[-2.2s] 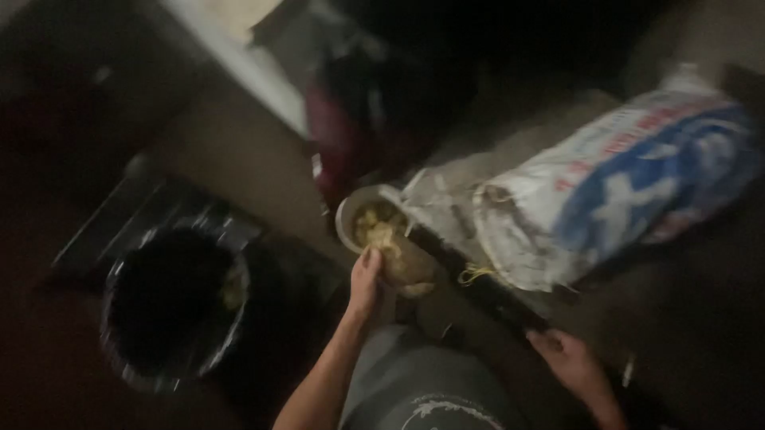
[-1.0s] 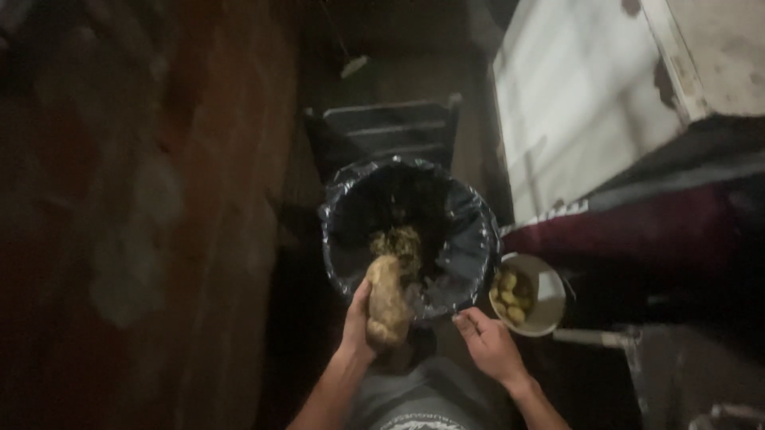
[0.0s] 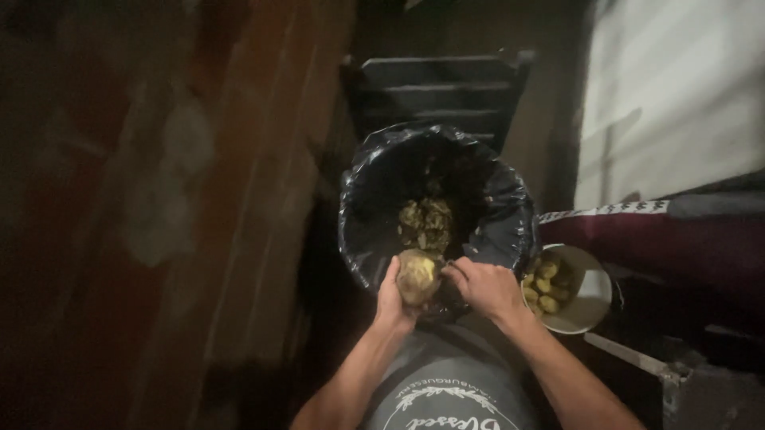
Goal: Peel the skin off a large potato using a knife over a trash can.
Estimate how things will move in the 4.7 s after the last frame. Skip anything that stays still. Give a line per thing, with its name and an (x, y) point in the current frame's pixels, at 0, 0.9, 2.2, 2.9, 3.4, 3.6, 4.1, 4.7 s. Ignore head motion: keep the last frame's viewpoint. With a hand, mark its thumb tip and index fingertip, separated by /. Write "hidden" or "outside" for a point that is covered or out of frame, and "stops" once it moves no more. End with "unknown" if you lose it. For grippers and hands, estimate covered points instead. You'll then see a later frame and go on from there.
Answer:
large potato: (417, 276) (414, 281) (399, 280) (404, 276) (404, 270) (406, 276) (403, 262) (407, 263)
small peeling knife: (440, 268) (445, 261) (433, 234) (443, 252) (441, 251) (435, 256) (416, 271) hidden
left hand: (396, 258)/(423, 261) (400, 249)/(432, 254) (384, 244)/(410, 233) (399, 268)/(406, 244) (391, 263)/(408, 247) (393, 260)/(411, 247) (383, 240)/(412, 235) (389, 245)/(420, 241)
right hand: (446, 271)/(459, 270) (447, 267)/(453, 266) (446, 246)/(454, 253) (451, 258)/(455, 263) (450, 256)/(456, 264) (452, 263)/(453, 270) (432, 285)/(442, 282) (460, 250)/(458, 252)

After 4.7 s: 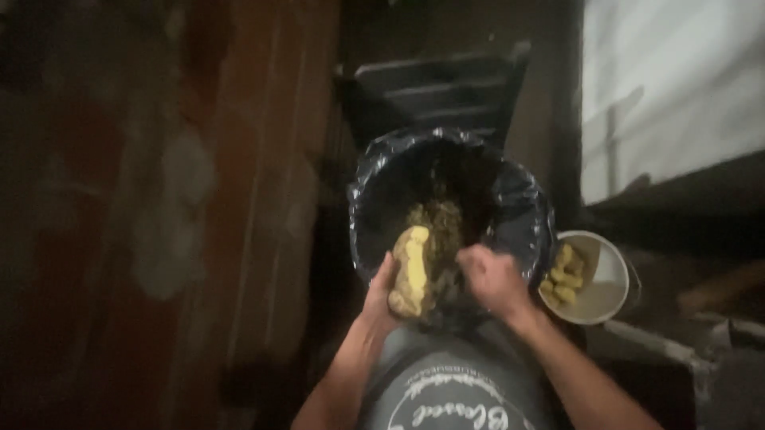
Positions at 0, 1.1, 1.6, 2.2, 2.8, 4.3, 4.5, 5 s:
small peeling knife: hidden (419, 266) (414, 263) (409, 261) (451, 253) (448, 243) (464, 240) (445, 260)
left hand: (392, 255)/(424, 248) (387, 238)/(411, 236) (390, 246)/(420, 239) (376, 249)/(402, 241) (386, 249)/(421, 239) (392, 257)/(429, 260) (391, 252)/(430, 252) (391, 249)/(418, 243)
right hand: (463, 256)/(463, 257) (431, 278)/(451, 278) (455, 268)/(459, 269) (425, 272)/(436, 275) (459, 255)/(463, 263) (453, 250)/(470, 255) (471, 241)/(478, 249) (451, 272)/(462, 275)

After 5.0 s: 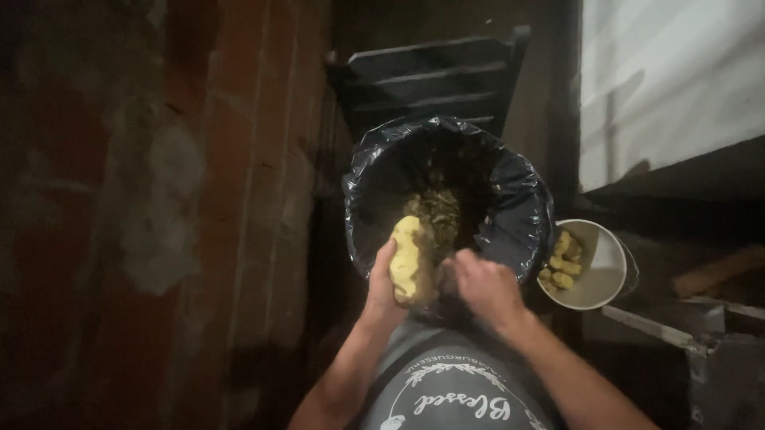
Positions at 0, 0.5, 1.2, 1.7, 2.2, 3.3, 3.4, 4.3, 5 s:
large potato: (411, 262) (408, 256) (414, 265) (416, 272) (415, 272) (404, 264) (409, 265) (402, 275) (404, 278)
small peeling knife: (444, 251) (423, 272) (454, 248) (429, 275) (432, 261) (454, 239) (451, 243) (420, 274) (441, 236)
left hand: (391, 239)/(418, 233) (383, 237)/(415, 231) (386, 248)/(422, 243) (391, 244)/(431, 246) (391, 248)/(429, 250) (415, 281)/(398, 231) (416, 293)/(400, 241) (381, 251)/(415, 248) (385, 252)/(418, 253)
right hand: (451, 262)/(461, 265) (438, 286)/(447, 281) (463, 250)/(469, 252) (449, 291)/(453, 287) (448, 274)/(461, 269) (460, 242)/(465, 250) (450, 257)/(457, 266) (439, 285)/(445, 275) (448, 239)/(454, 240)

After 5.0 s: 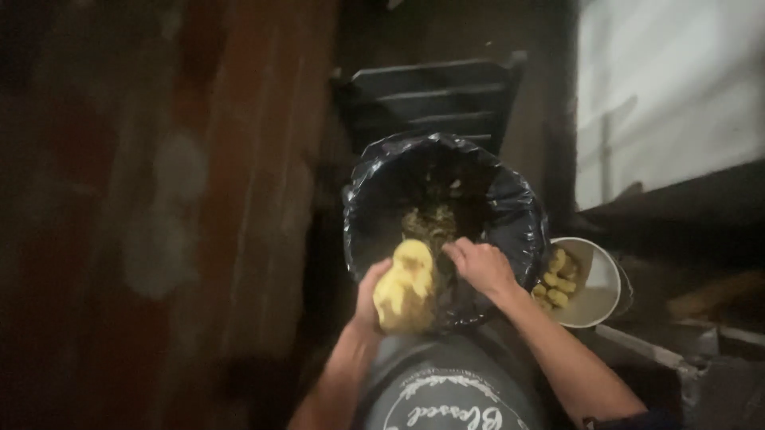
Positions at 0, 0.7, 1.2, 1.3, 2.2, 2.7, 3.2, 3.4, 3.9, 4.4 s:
large potato: (405, 285) (409, 283) (411, 287) (418, 292) (406, 278) (396, 263) (396, 259) (413, 269) (428, 295) (420, 287)
small peeling knife: (442, 245) (424, 275) (444, 254) (453, 246) (436, 264) (419, 280) (453, 264) (457, 249) (465, 233) (448, 249)
left hand: (387, 259)/(420, 261) (391, 256)/(423, 260) (397, 262)/(427, 266) (398, 261)/(428, 264) (387, 251)/(420, 252) (383, 249)/(383, 236) (366, 251)/(386, 232) (358, 250)/(396, 236) (417, 295)/(440, 261) (420, 300)/(426, 256)
right hand: (449, 249)/(455, 250) (440, 289)/(451, 286) (449, 259)/(465, 263) (457, 253)/(469, 256) (454, 278)/(454, 275) (433, 295)/(443, 296) (463, 265)/(448, 270) (466, 246)/(458, 254) (470, 239)/(470, 243) (453, 261)/(466, 262)

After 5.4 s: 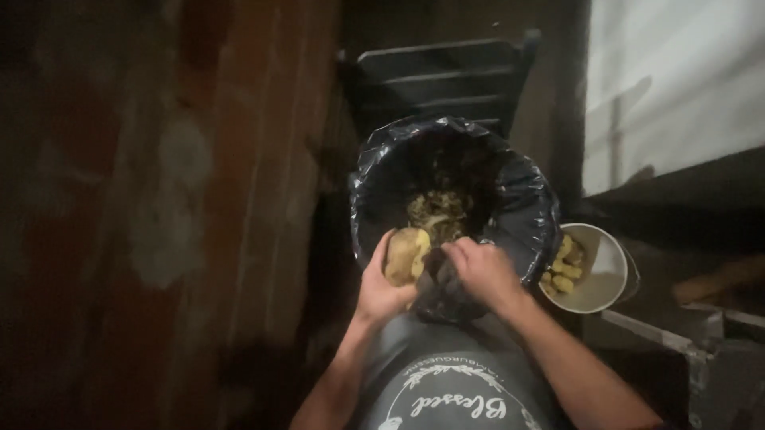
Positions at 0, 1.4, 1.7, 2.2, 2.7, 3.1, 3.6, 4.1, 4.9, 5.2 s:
large potato: (406, 256) (407, 260) (406, 271) (408, 273) (403, 267) (406, 266) (412, 265) (418, 263) (415, 274) (401, 266)
small peeling knife: (438, 244) (441, 229) (424, 265) (436, 260) (455, 260) (470, 244) (449, 262) (427, 256) (446, 249) (452, 248)
left hand: (413, 290)/(397, 233) (406, 283)/(406, 238) (400, 270)/(405, 232) (391, 272)/(416, 242) (386, 250)/(422, 249) (392, 245)/(430, 248) (401, 251)/(423, 230) (424, 268)/(405, 229) (413, 273)/(407, 240) (398, 261)/(392, 228)
right hand: (449, 248)/(457, 254) (453, 243)/(449, 234) (440, 281)/(447, 273) (449, 275)/(454, 269) (457, 265)/(461, 262) (477, 250)/(475, 249) (455, 268)/(464, 261) (443, 274)/(455, 273) (454, 258)/(466, 259) (457, 256)/(463, 254)

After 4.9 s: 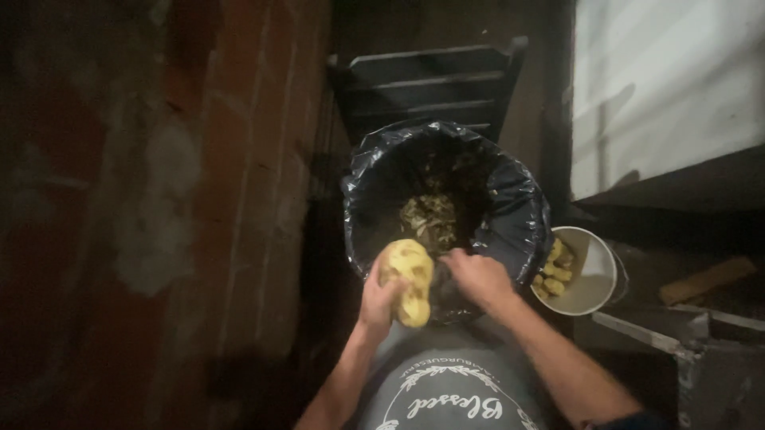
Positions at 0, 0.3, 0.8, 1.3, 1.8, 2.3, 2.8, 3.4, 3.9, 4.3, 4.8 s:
large potato: (408, 281) (394, 273) (400, 267) (412, 278) (410, 283) (396, 287) (401, 280) (406, 282) (403, 276) (402, 266) (399, 265)
small peeling knife: (439, 254) (444, 254) (416, 265) (449, 249) (420, 259) (454, 253) (446, 238) (449, 247) (452, 254) (424, 281) (413, 277)
left hand: (406, 280)/(400, 246) (391, 269)/(384, 235) (399, 266)/(390, 235) (409, 280)/(404, 242) (409, 284)/(403, 247) (386, 280)/(396, 238) (403, 276)/(387, 234) (409, 283)/(388, 240) (394, 268)/(400, 243) (383, 255)/(395, 234) (378, 252)/(388, 230)
right hand: (446, 262)/(459, 263) (450, 262)/(455, 259) (429, 281)/(442, 277) (452, 257)/(460, 255) (439, 274)/(452, 271) (461, 260)/(472, 262) (451, 247)/(464, 249) (450, 253)/(457, 251) (457, 260)/(461, 258) (443, 291)/(442, 290) (433, 287)/(440, 283)

